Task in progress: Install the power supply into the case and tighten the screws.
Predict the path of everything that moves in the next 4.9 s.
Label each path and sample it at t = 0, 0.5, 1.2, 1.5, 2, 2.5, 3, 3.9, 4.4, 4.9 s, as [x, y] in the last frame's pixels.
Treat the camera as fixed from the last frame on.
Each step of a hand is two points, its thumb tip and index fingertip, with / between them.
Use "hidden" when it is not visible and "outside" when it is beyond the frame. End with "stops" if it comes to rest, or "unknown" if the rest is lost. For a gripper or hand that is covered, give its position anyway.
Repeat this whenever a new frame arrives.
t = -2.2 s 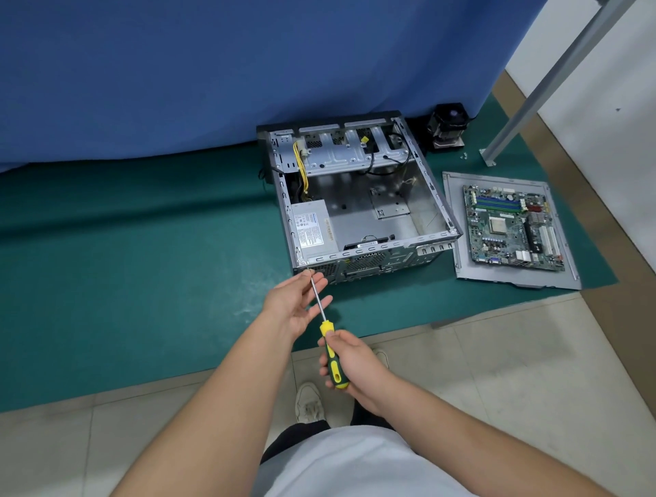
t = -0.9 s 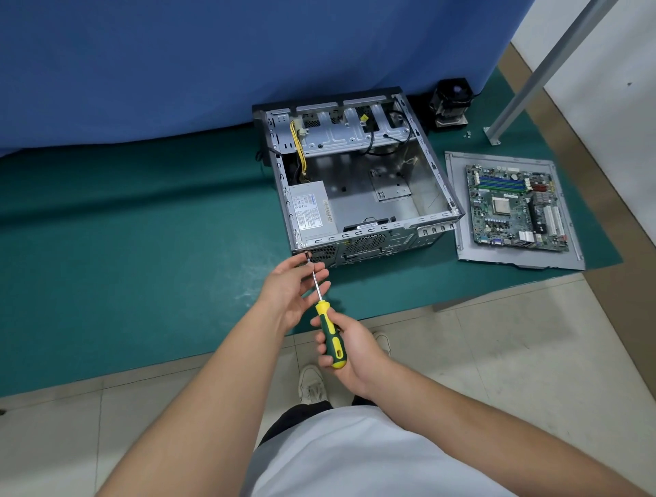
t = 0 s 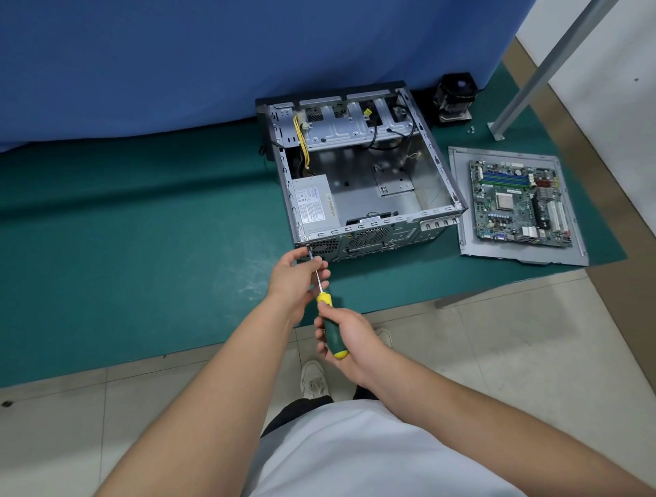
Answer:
yellow and green screwdriver: [326, 303] [326, 308] [325, 312] [329, 308] [334, 309] [332, 309] [335, 309] [340, 294] [500, 117] [514, 96]
left hand: [319, 267]/[312, 255] [328, 272]/[309, 256] [325, 267]/[307, 253] [317, 275]/[305, 254] [317, 275]/[305, 252] [321, 271]/[306, 250] [317, 277]/[305, 251] [314, 264]/[307, 247] [346, 187]/[351, 176] [355, 164]/[343, 137]
right hand: [315, 304]/[315, 317] [307, 312]/[317, 315] [319, 302]/[315, 314] [320, 293]/[317, 307] [328, 288]/[316, 307] [324, 289]/[310, 308] [325, 287]/[316, 308] [335, 285]/[319, 309] [415, 204]/[402, 213] [456, 176]/[463, 181]

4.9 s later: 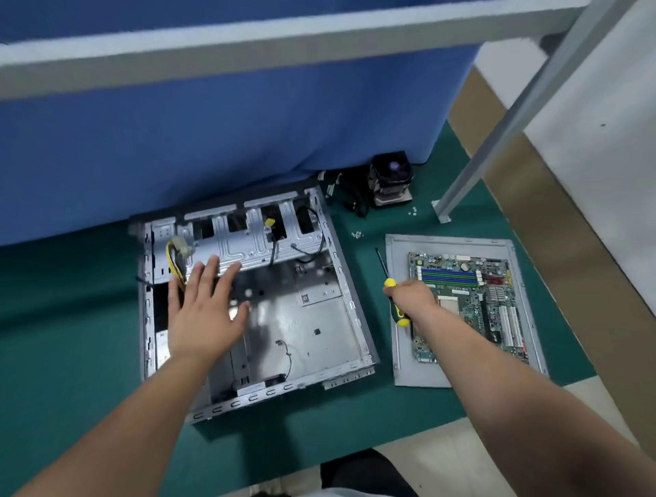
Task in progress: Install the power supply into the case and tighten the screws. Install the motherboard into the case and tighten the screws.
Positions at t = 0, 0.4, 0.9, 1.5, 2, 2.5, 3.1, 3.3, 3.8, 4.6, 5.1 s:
yellow and green screwdriver: [392, 287] [376, 279] [316, 325] stops
open metal computer case: [254, 302] [254, 302] [257, 298] [253, 298] [259, 299] [250, 301] [228, 321] [222, 331] [229, 336] [228, 347] [227, 342]
yellow and black power cable bundle: [174, 262] [174, 262] [174, 262] [176, 257] [159, 249] [144, 257] [121, 431] stops
thin fan wire with white plug: [286, 356] [286, 356] [286, 356] [286, 356] [286, 356] [286, 356] [286, 356] [286, 356] [286, 356] [286, 356] [273, 314]
left hand: [246, 300]/[233, 262] [240, 297]/[232, 261] [207, 285]/[192, 257] [189, 255]/[184, 253] [219, 286]/[234, 252] [191, 278]/[238, 246] [174, 330]/[219, 285] [186, 352]/[227, 313] [219, 367]/[221, 361] [231, 364]/[214, 368] [213, 315]/[217, 283]
right hand: [386, 288]/[394, 295] [373, 299]/[387, 298] [326, 268]/[345, 253] [331, 281]/[351, 252] [256, 398]/[261, 347] [272, 397]/[265, 375] [326, 353]/[300, 348] [335, 327]/[308, 333] [336, 314]/[313, 323] [311, 346]/[322, 338] [304, 327]/[292, 318]

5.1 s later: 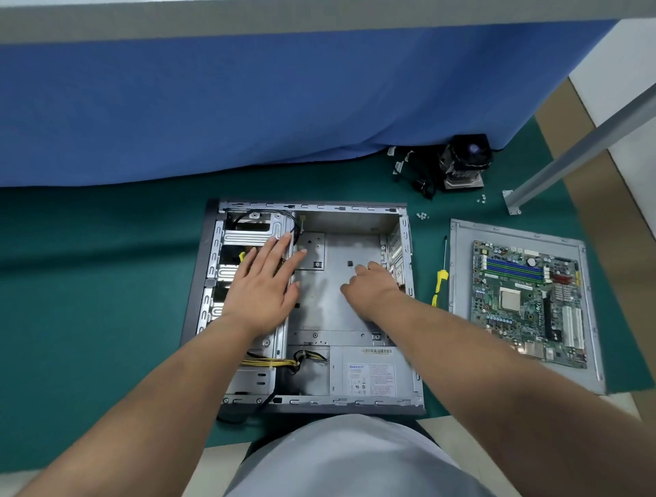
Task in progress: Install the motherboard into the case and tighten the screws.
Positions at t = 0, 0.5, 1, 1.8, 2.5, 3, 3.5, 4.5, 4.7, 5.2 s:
thin fan wire with white plug: [357, 284] [381, 277] [390, 282] [390, 283] [394, 287] [394, 288] [395, 283] stops
left hand: [293, 278]/[297, 248] [293, 279]/[295, 257] [291, 280]/[294, 257] [291, 280]/[294, 258] [293, 280]/[296, 258] [293, 281]/[296, 258] [308, 257]/[308, 234] [365, 193]/[352, 206] [381, 206]/[359, 199] [386, 200]/[371, 168]
right hand: [369, 301]/[355, 291] [389, 268]/[372, 270] [405, 262]/[383, 267] [407, 270]/[389, 267] [413, 286]/[396, 279] [403, 290]/[403, 291] [417, 287]/[411, 273] [423, 194]/[417, 181] [418, 197]/[414, 190] [425, 198]/[419, 184]

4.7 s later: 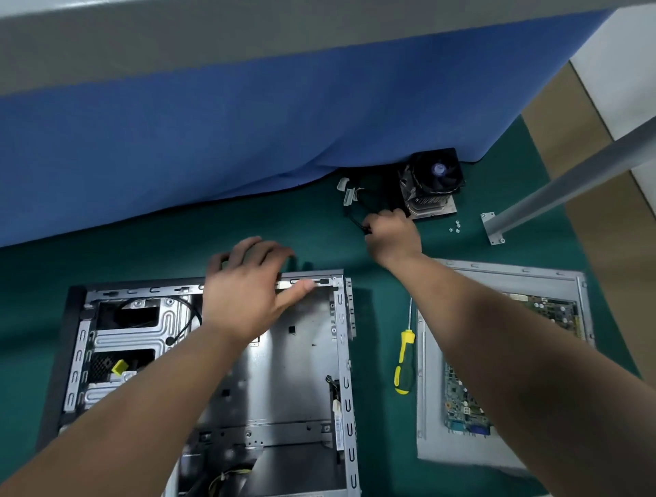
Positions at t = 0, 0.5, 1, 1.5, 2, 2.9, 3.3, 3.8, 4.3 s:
open metal computer case: [207, 400] [207, 400] [207, 400] [207, 400] [207, 400] [195, 395] stops
black cable with port connector: [358, 218] [337, 237] [309, 366] [288, 423] [290, 429] [298, 438] [306, 436] [316, 414] [308, 439]
left hand: [307, 276]/[285, 258] [303, 280]/[285, 229] [299, 359]/[292, 357] [281, 418]/[285, 405] [286, 416]/[291, 414] [307, 409]/[318, 412] [323, 422]/[328, 400] [326, 419]/[330, 406] [328, 416]/[336, 417]
right hand: [373, 235]/[369, 224] [363, 266]/[355, 245] [326, 367]/[328, 338] [323, 434]/[335, 414] [308, 418]/[323, 399] [351, 368]/[344, 386] [352, 367]/[350, 381] [363, 372]/[355, 387] [363, 374]/[353, 388]

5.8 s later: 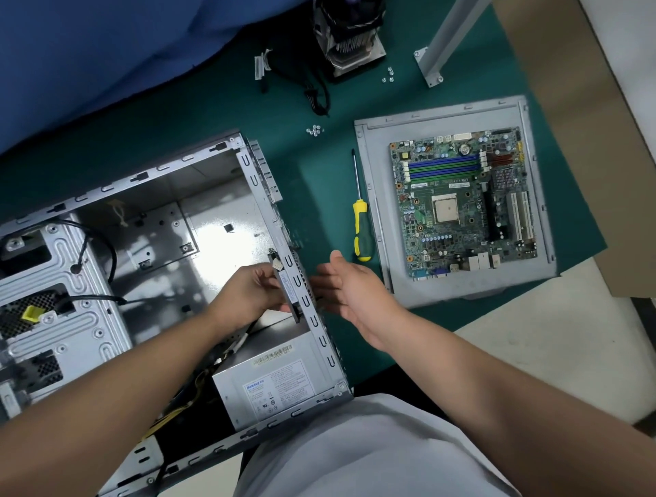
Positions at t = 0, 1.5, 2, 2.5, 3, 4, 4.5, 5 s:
open metal computer case: [149, 318] [155, 301] stops
small silver screw: hidden hidden hidden hidden hidden [318, 132] [312, 187] [317, 281]
left hand: [285, 301]/[289, 293] [289, 298]/[304, 290] [290, 301]/[297, 296] stops
right hand: [332, 252]/[318, 270] [335, 268]/[325, 268] [333, 272]/[323, 274] [332, 278]/[322, 279] [324, 276]/[313, 275] [332, 136]/[318, 134] [320, 187]/[315, 186] [322, 285]/[316, 282]

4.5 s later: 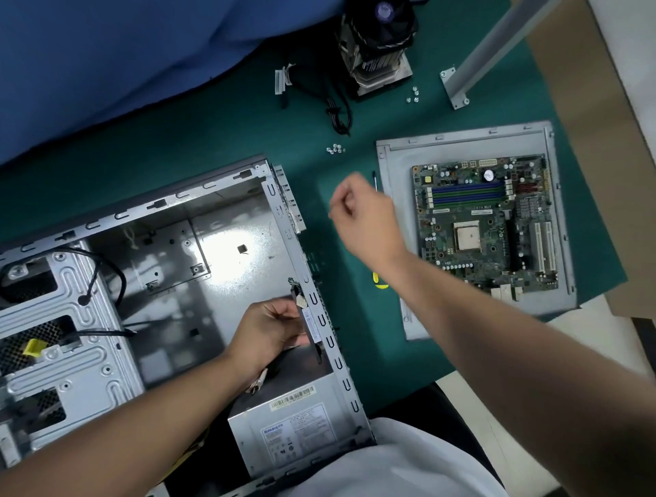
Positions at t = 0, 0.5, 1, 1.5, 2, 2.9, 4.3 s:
small silver screw: [334, 212] [333, 309] [332, 306] [325, 303] stops
right hand: [342, 213]/[337, 212] [338, 312]/[333, 310] [336, 310]/[332, 307] [328, 303]/[324, 306] [324, 302]/[323, 305] [326, 304]/[327, 308] [323, 308]/[325, 305]

